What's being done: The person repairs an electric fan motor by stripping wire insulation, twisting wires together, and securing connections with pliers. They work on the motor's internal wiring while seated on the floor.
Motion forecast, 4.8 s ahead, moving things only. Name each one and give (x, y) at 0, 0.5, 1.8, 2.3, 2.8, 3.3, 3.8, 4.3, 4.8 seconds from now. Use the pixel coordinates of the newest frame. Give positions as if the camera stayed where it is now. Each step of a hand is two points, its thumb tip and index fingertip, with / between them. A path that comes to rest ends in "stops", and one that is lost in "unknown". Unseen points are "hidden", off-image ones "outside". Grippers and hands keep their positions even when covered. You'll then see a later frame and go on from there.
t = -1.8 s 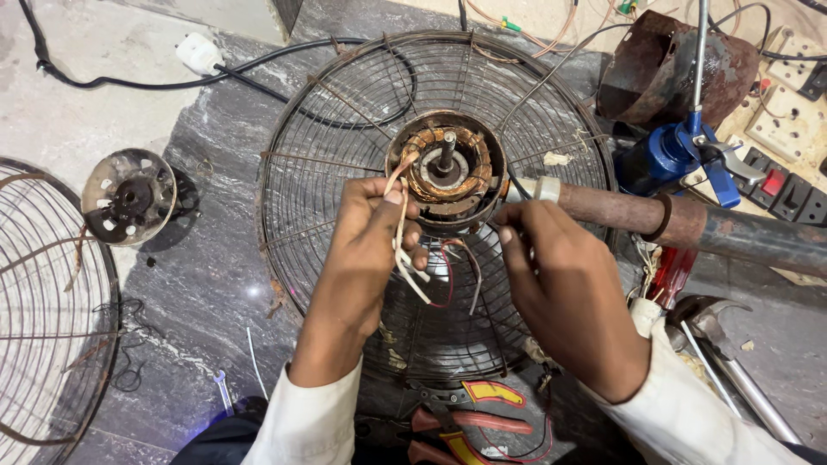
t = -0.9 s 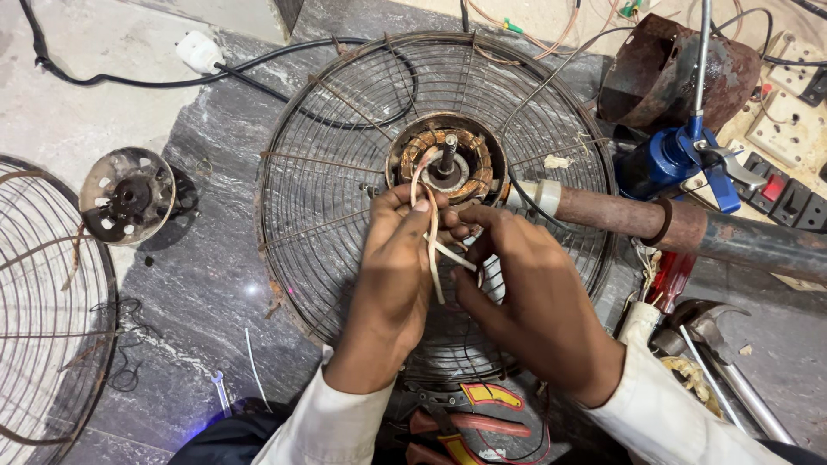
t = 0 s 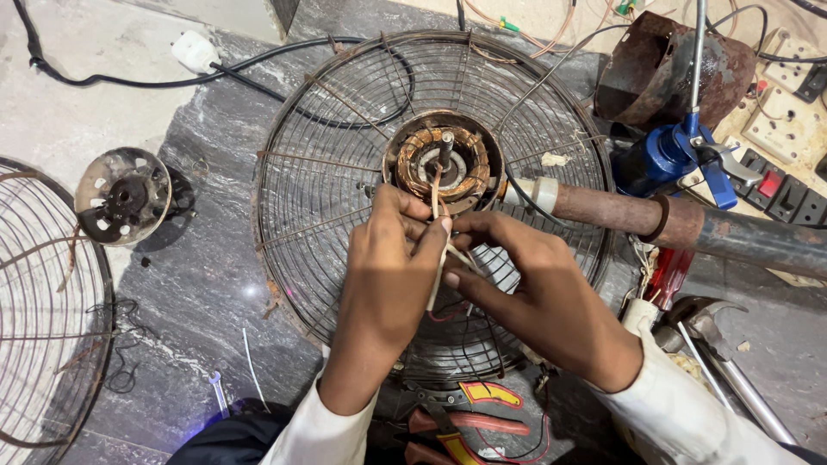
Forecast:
bunch of cream-sleeved motor lead wires: (442, 232) (433, 232) (413, 222) (419, 219) (418, 217) (416, 217) (413, 223) (418, 235) (426, 235)
left hand: (439, 218)/(424, 211) (425, 226)/(415, 232) (404, 192)/(412, 209) (405, 200)/(411, 213) (397, 194)/(397, 197) (391, 193)/(400, 197) (405, 187)/(403, 200) (400, 187)/(404, 193) (398, 186)/(402, 189)
right hand: (450, 277)/(453, 226) (448, 223)/(431, 228) (409, 239)/(413, 214) (414, 237)/(418, 215) (416, 238)/(419, 203) (417, 244)/(418, 204) (418, 250)/(411, 200) (419, 273)/(424, 218) (441, 266)/(438, 243)

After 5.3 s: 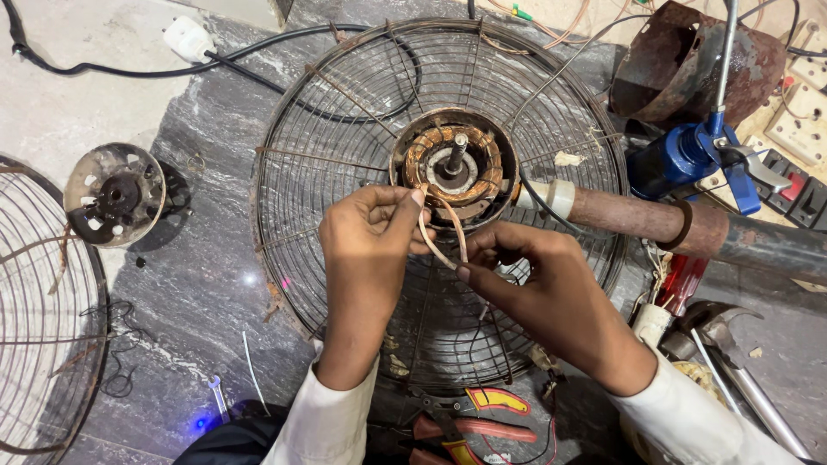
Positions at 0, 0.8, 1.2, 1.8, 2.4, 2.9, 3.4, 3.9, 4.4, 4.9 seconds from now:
bunch of cream-sleeved motor lead wires: (448, 242) (453, 240) (451, 234) (462, 219) (472, 213) (474, 210) (477, 214) (479, 210) (478, 206) (477, 203)
left hand: (416, 194)/(417, 196) (416, 191)/(415, 192) (427, 197)/(415, 190) (434, 203)/(415, 194) (434, 205)/(416, 197) (436, 205)/(416, 197) (435, 203)/(417, 197) (442, 211)/(418, 197) stops
right hand: (465, 276)/(463, 261) (482, 266)/(481, 244) (505, 253)/(483, 222) (524, 215)/(505, 203) (542, 188)/(601, 108) (528, 173)/(540, 154) (543, 179)/(544, 162) (531, 157)/(536, 144) (530, 156)/(527, 136) (543, 162)/(581, 105)

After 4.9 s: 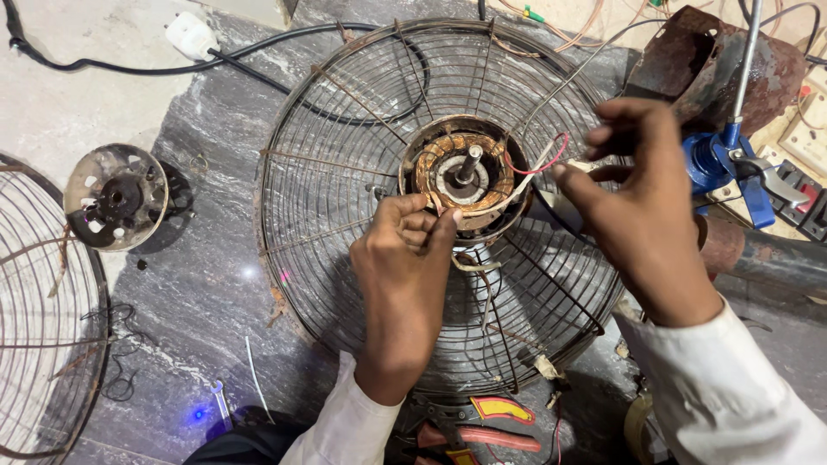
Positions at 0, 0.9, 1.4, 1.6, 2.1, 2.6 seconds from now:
bunch of cream-sleeved motor lead wires: (488, 211) (482, 215) (475, 218) stops
left hand: (452, 215)/(429, 204) (454, 212)/(430, 204) (433, 203)/(436, 207) stops
right hand: (559, 169)/(600, 111) (455, 272)/(464, 248) (458, 272)/(465, 236) (459, 274)/(467, 241) (476, 271)/(462, 224) (505, 245)/(519, 222)

